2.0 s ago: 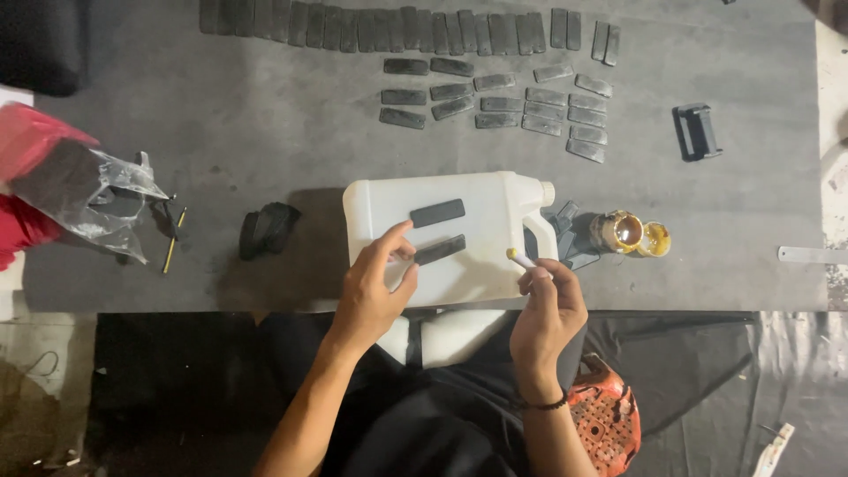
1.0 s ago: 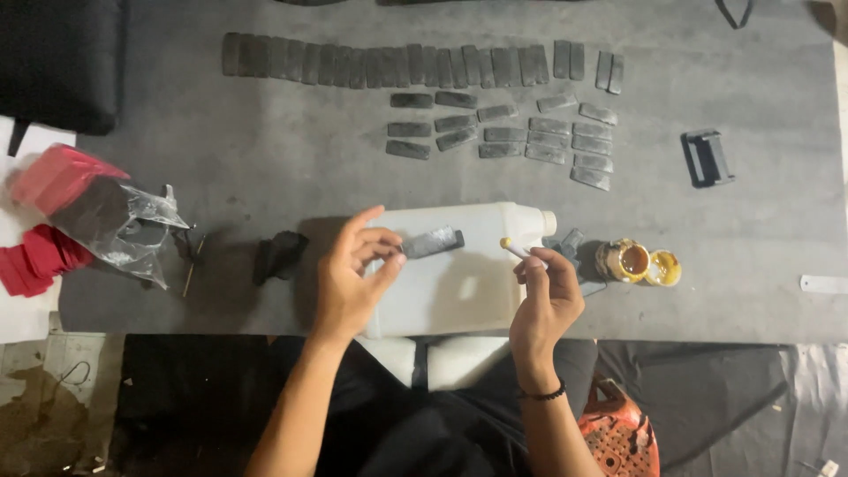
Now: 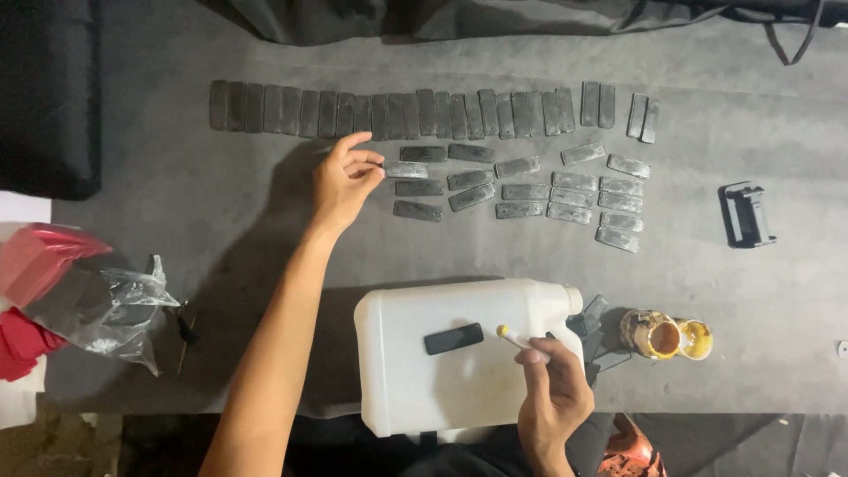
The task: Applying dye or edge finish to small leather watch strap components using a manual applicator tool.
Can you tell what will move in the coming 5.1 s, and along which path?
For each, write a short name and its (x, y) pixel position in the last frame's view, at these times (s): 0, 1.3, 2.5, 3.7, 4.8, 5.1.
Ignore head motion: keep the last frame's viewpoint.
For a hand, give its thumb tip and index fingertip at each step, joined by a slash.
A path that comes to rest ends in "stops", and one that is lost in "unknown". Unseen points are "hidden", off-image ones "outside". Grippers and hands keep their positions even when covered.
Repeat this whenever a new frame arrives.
dark glue-coated leather strip: (405, 170) (421, 176) (424, 167) stops
left hand: (380, 172)/(373, 138) (392, 172)/(399, 149) (398, 169)/(420, 147) (400, 159)/(420, 150) (409, 216)/(415, 185) (416, 206)/(418, 178)

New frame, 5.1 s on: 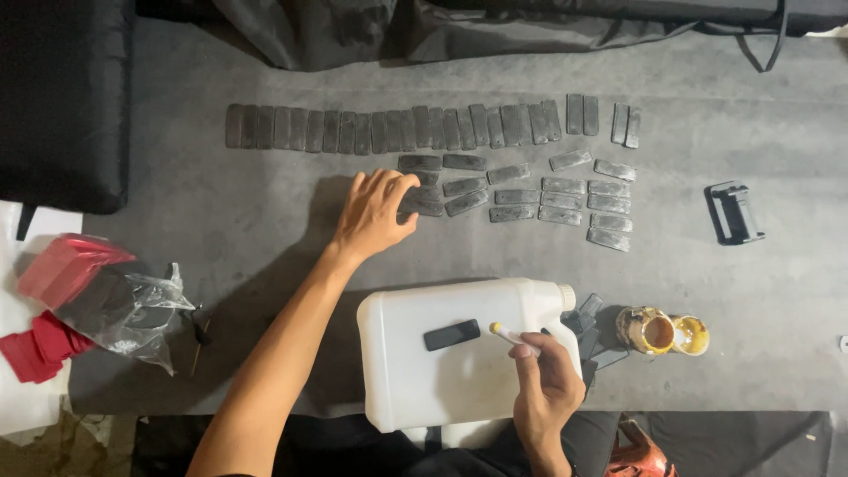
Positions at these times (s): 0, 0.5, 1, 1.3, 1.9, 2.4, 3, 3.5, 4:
white applicator stick with yellow tip: (510, 337) (510, 338) (511, 339) (511, 339) (515, 350) (495, 383) (459, 405) (545, 409) (701, 378)
left hand: (413, 212)/(413, 185) (411, 213)/(409, 189) (408, 207)/(412, 206) (405, 206)/(411, 207) (379, 258)/(374, 264) (336, 398)/(345, 410) (336, 395)/(336, 393) (423, 364)/(424, 352) (423, 355)/(423, 341)
right hand: (523, 345)/(523, 339) (523, 347)/(522, 340) (522, 348)/(521, 339) (523, 349)/(522, 340) (530, 362)/(529, 351) (511, 398)/(511, 385) (465, 414)/(469, 402) (564, 415)/(552, 400) (713, 394)/(709, 382)

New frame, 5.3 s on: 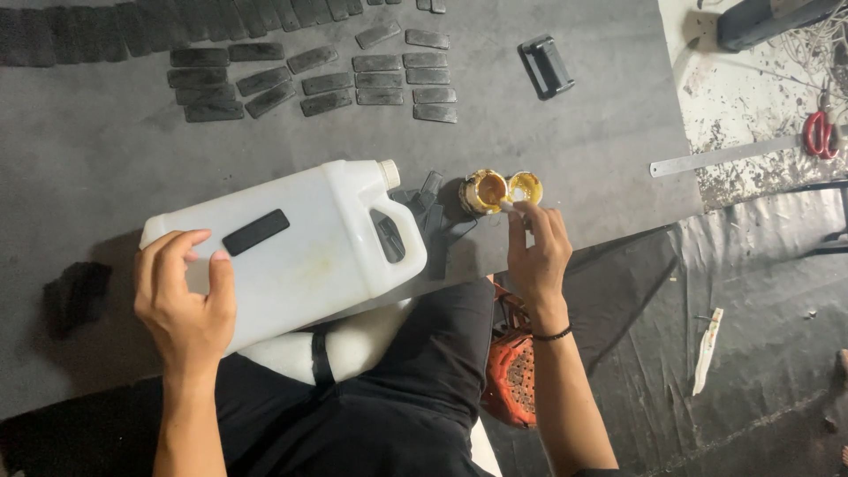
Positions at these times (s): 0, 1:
white applicator stick with yellow tip: (511, 209) (547, 196)
right hand: (516, 212)/(515, 208) (557, 204)/(559, 201)

